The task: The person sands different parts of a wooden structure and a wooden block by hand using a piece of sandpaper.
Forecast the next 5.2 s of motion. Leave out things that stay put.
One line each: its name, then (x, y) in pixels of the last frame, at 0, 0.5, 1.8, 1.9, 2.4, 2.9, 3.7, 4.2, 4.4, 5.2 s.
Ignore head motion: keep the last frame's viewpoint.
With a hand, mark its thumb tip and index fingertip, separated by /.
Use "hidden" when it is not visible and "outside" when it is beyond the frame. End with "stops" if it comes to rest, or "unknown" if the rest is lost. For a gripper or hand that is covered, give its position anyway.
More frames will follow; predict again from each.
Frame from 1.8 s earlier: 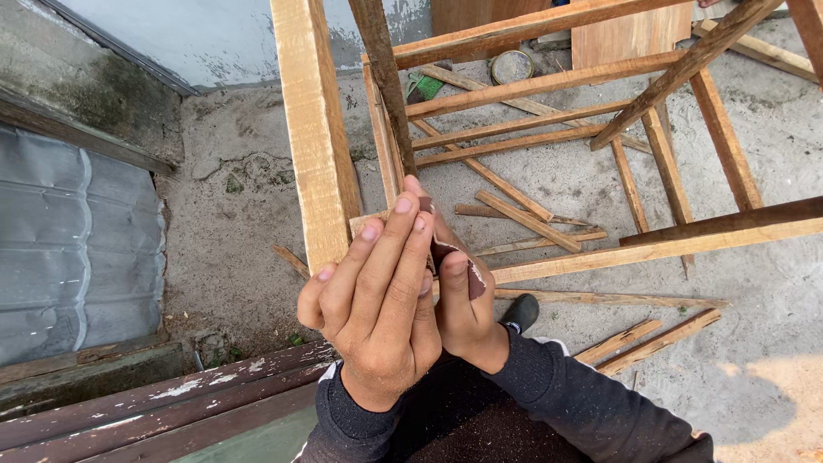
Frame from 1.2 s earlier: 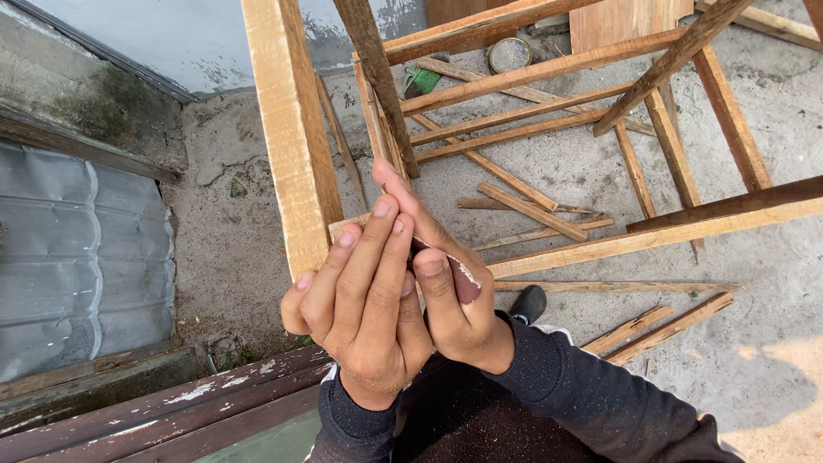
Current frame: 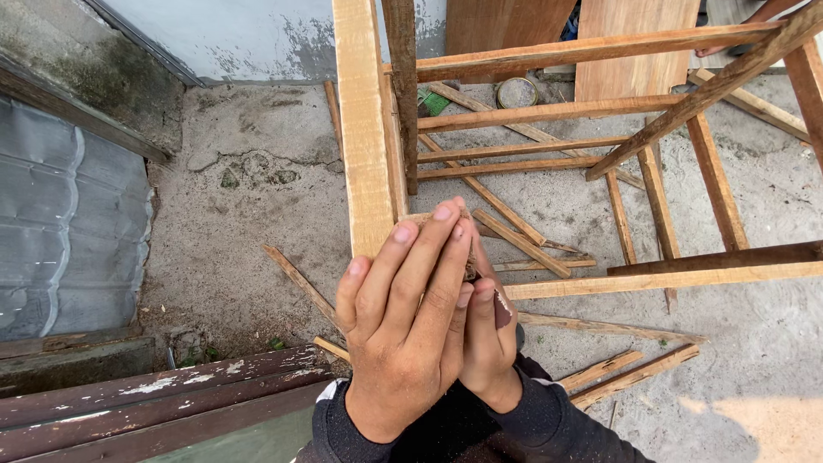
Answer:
dark reddish-brown piece of sandpaper: (495, 298) (495, 270) (482, 280) (477, 273) (479, 275) (479, 260) (493, 257) (479, 271) (473, 272) (467, 282)
left hand: (467, 285)/(460, 235) (459, 286)/(461, 234) (459, 286)/(467, 244) (454, 285)/(465, 244) (462, 297)/(467, 244) (453, 280)/(449, 230) (450, 279)/(447, 234) (449, 289)/(452, 242) (451, 290)/(453, 241) (452, 282)/(449, 235)
right hand: (491, 280)/(468, 211) (498, 264)/(478, 189) (472, 255)/(445, 223) (471, 253)/(439, 228) (479, 259)/(444, 220) (487, 261)/(450, 212) (493, 249)/(450, 198) (482, 270)/(443, 219) (474, 264)/(439, 212) (468, 292)/(452, 220)

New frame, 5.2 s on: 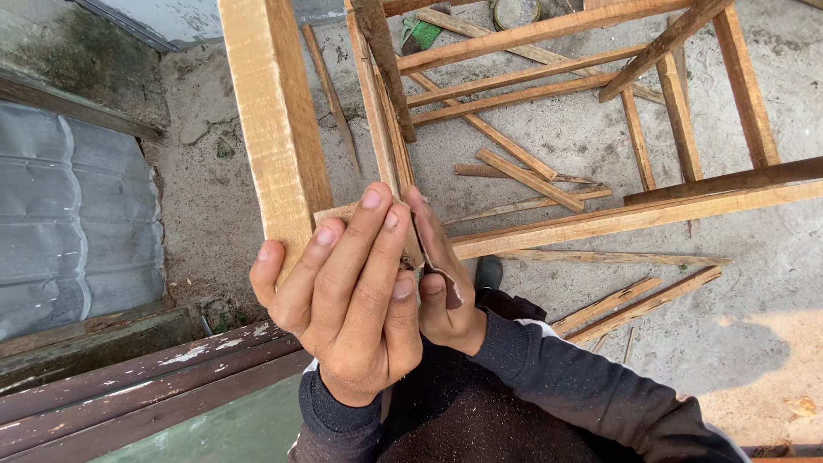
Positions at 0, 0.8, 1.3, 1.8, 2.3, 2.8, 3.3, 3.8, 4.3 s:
dark reddish-brown piece of sandpaper: (432, 262) (447, 265) (453, 250) (452, 267) (449, 263) (432, 272) (442, 280) (439, 290) (438, 274)
left hand: (406, 270)/(398, 217) (401, 268)/(404, 210) (409, 279)/(409, 222) (409, 300)/(413, 247) (407, 305)/(410, 247) (417, 293)/(421, 241) (423, 294)/(424, 243) (427, 296)/(429, 245) (418, 294)/(426, 240)
right hand: (433, 274)/(411, 193) (456, 268)/(424, 192) (472, 242)/(431, 195) (443, 257)/(413, 242) (465, 216)/(385, 203) (437, 198)/(399, 219) (450, 217)/(376, 221) (458, 229)/(379, 200) (452, 227)/(394, 203)

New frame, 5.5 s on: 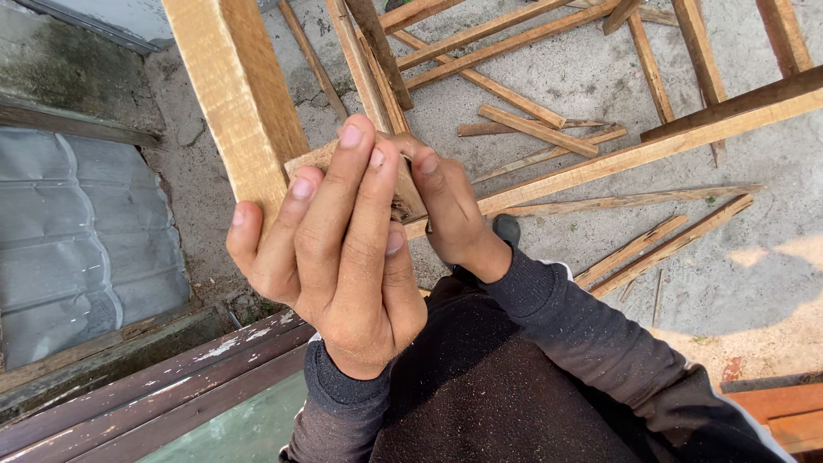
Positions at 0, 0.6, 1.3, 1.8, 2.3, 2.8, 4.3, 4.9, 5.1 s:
dark reddish-brown piece of sandpaper: hidden hidden hidden (432, 231) (418, 235) (417, 207) (419, 189) (412, 188) (420, 183)
left hand: (384, 220)/(382, 153) (399, 226)/(393, 159) (412, 228)/(416, 153) (419, 245)/(400, 160) (418, 240)/(400, 161) (388, 229)/(388, 160) (395, 227)/(388, 163) stops
right hand: (434, 157)/(366, 147) (444, 164)/(367, 123) (423, 229)/(397, 177) (483, 273)/(425, 138) (462, 260)/(404, 122) (449, 223)/(390, 117) (455, 234)/(408, 124) (454, 249)/(413, 131) (456, 227)/(407, 126)

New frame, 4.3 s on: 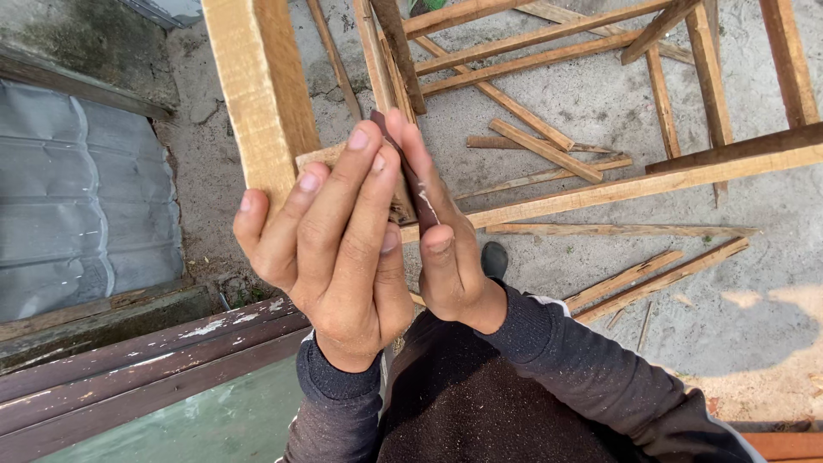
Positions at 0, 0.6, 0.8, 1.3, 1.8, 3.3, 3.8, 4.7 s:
dark reddish-brown piece of sandpaper: (413, 184) (406, 183) (415, 179) (408, 168) (416, 159) (433, 192) (430, 187) (442, 191)
left hand: (387, 218)/(385, 157) (394, 220)/(389, 159) (391, 218)/(389, 160) (382, 216)/(384, 160) (388, 215)/(385, 155) (434, 205)/(396, 153) (437, 204)/(399, 150) (436, 207)/(407, 152)
right hand: (442, 229)/(409, 122) (440, 243)/(413, 130) (444, 223)/(408, 125) (456, 217)/(412, 127) (446, 192)/(408, 120) (445, 193)/(414, 145) (453, 203)/(418, 153) (435, 212)/(416, 183)

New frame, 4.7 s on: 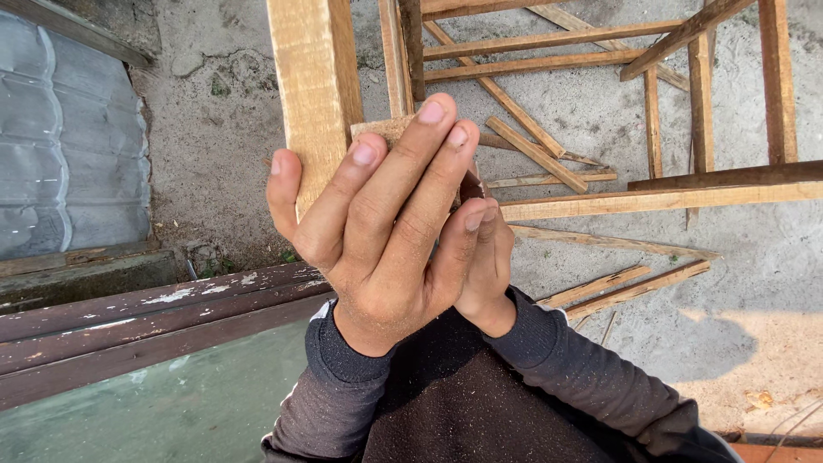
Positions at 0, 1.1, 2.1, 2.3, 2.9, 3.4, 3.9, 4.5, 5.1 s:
dark reddish-brown piece of sandpaper: (469, 186) (411, 122) (421, 152) (416, 143) (417, 147) (427, 136) (455, 156) (487, 179) (452, 172)
left hand: (489, 204)/(468, 142) (479, 203)/(477, 150) (480, 222)/(484, 166) (474, 194)/(471, 152) (489, 214)/(492, 155) (492, 208)/(484, 151) (495, 204)/(487, 153) (463, 222)/(446, 204) (443, 194)/(442, 150)
right hand: (463, 207)/(441, 174) (468, 218)/(447, 178) (448, 207)/(431, 167) (452, 211)/(434, 168) (453, 215)/(437, 172) (474, 222)/(452, 168) (466, 215)/(447, 163) (509, 200)/(471, 139) (479, 196)/(454, 152)

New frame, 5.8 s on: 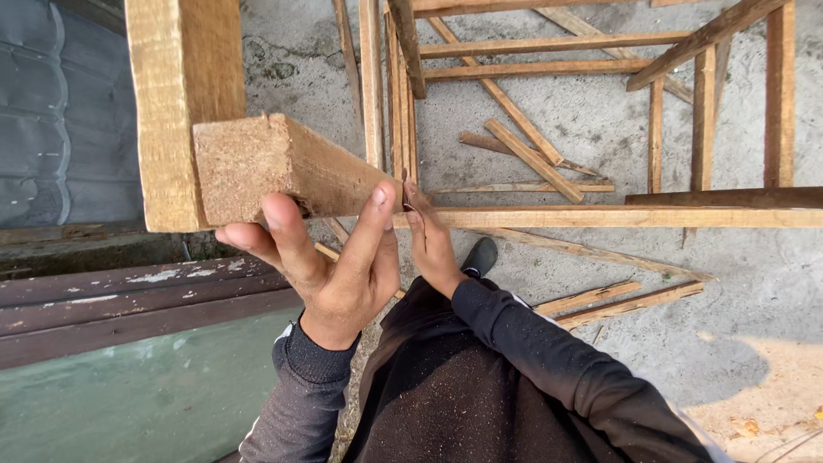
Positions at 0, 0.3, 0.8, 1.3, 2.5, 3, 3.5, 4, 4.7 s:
dark reddish-brown piece of sandpaper: (405, 193) (351, 179) (325, 148) (295, 135) (380, 190) (398, 179) (407, 189) (397, 192) (417, 210)
left hand: (375, 221)/(386, 197) (349, 251)/(331, 233) (314, 238)/(312, 221) (331, 253)/(331, 235) (337, 217)/(268, 178) (327, 231)/(272, 193) (364, 222)/(298, 208) (400, 251)/(393, 249) (410, 243)/(414, 225)
right hand: (409, 209)/(405, 180) (395, 219)/(353, 157) (367, 219)/(332, 121) (342, 232)/(317, 126) (394, 212)/(371, 179) (411, 198)/(395, 168) (416, 201)/(409, 179) (395, 201)/(381, 164) (421, 247)/(412, 214)

